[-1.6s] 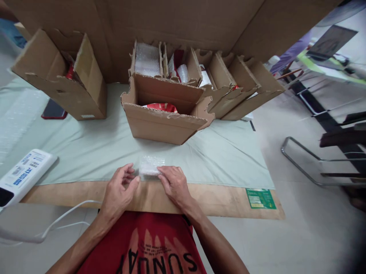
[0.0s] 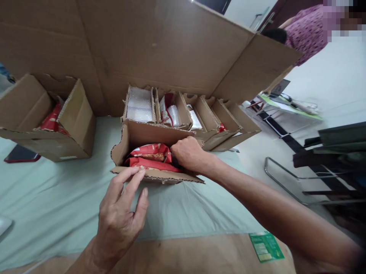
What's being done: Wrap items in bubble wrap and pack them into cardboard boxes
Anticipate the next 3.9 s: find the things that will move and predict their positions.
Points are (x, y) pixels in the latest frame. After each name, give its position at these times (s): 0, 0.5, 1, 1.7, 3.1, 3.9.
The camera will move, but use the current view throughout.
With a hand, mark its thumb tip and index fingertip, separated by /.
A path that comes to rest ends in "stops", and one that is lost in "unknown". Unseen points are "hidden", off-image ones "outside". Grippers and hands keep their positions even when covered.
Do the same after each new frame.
bubble wrap sheet: (139, 138) (76, 118) stops
cardboard box with red snack packets: (154, 156) (154, 156) (166, 182) (120, 201) (86, 149) (74, 128)
left hand: (141, 188)/(147, 168) (123, 179)/(91, 154) (136, 214)/(118, 181) (99, 258)/(65, 230) (120, 204)/(90, 181) (123, 225)/(125, 199)
right hand: (175, 153)/(176, 156) (228, 161)/(223, 153) (193, 207)/(199, 178) (160, 201)/(161, 165) (121, 168)/(120, 155) (118, 164)/(113, 158)

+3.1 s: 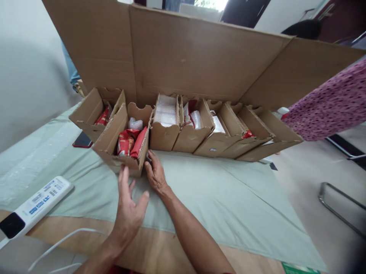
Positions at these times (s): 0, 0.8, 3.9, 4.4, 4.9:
cardboard box with red snack packets: (126, 142) (132, 123) stops
bubble wrap sheet: hidden hidden (46, 159) (110, 211) (160, 208)
left hand: (145, 189)/(126, 166) (145, 209)/(149, 186) (56, 160)/(50, 164) (76, 210)/(86, 209) unknown
right hand: (146, 162)/(146, 151) (145, 157)/(142, 153) (188, 187)/(186, 182) (136, 207)/(139, 204) (196, 195)/(192, 190)

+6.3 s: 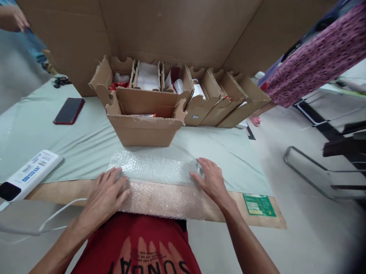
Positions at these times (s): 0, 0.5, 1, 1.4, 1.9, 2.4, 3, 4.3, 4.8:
cardboard box with red and pink snack packets: (146, 119) (146, 119) (152, 121) (170, 116) stops
bubble wrap sheet: (159, 185) (153, 175) (153, 175) (153, 175) (153, 175) (153, 175) (146, 176) (159, 167) (160, 163)
left hand: (125, 188)/(127, 179) (127, 170)/(125, 157) unknown
right hand: (192, 171)/(194, 163) (184, 157)/(185, 152) (170, 141)/(172, 134) (183, 135)/(185, 131) (167, 176)/(167, 163) (187, 175)/(188, 163) (179, 176)/(178, 165) (211, 180)/(206, 176) (197, 172)/(203, 163)

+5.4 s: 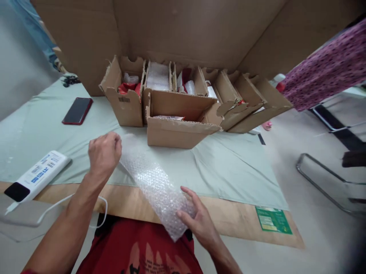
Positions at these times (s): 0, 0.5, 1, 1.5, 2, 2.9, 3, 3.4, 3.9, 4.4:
bubble wrap sheet: (153, 184) (143, 186) (134, 165) (134, 165) (135, 167) (134, 170) (135, 169) (136, 175) (137, 169) (166, 175)
left hand: (118, 140)/(119, 140) (137, 211)/(143, 192) (129, 183)/(130, 170) (129, 185)/(132, 173) (127, 178)/(129, 167) (128, 187)/(130, 180) (128, 183)/(129, 177) (130, 190)/(132, 183) (126, 182)/(119, 168) (160, 182)/(163, 166)
right hand: (179, 207)/(180, 187) (161, 215)/(156, 206) (151, 182)/(151, 165) (155, 189)/(142, 182) (155, 189)/(141, 187) (151, 182)/(143, 173) (152, 183)/(145, 175) (147, 186)/(141, 180) (145, 176)/(140, 170) (167, 186)/(166, 170)

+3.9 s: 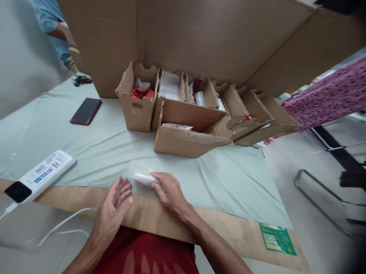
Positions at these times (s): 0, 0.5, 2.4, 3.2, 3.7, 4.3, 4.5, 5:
cardboard box with red and pink snack packets: (190, 131) (190, 131) (190, 132) (195, 134) (160, 158) (128, 163) (128, 161) (92, 120)
bubble wrap sheet: (144, 177) (174, 187) (206, 130) stops
left hand: (132, 190)/(124, 174) (167, 193)/(171, 176) (174, 137)/(164, 117) (175, 157)/(168, 134) (140, 176)/(128, 153) (95, 158)/(72, 142) (101, 177)/(98, 161) (94, 143)/(84, 127)
right hand: (150, 185)/(146, 177) (176, 199)/(174, 180) (218, 151)/(219, 135) (220, 171)/(225, 149) (182, 179)/(187, 152) (162, 206)/(163, 181) (149, 185)/(152, 171) (120, 146)/(118, 133)

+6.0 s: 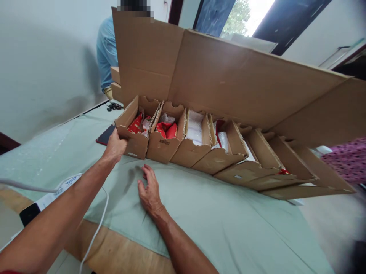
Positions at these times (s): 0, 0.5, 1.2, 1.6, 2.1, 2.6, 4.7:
right hand: (140, 183)/(140, 167) (139, 182)/(138, 169) (181, 262)/(172, 247) outside/(171, 262) outside/(240, 259) (337, 197)/(321, 181) (332, 175)/(329, 181)

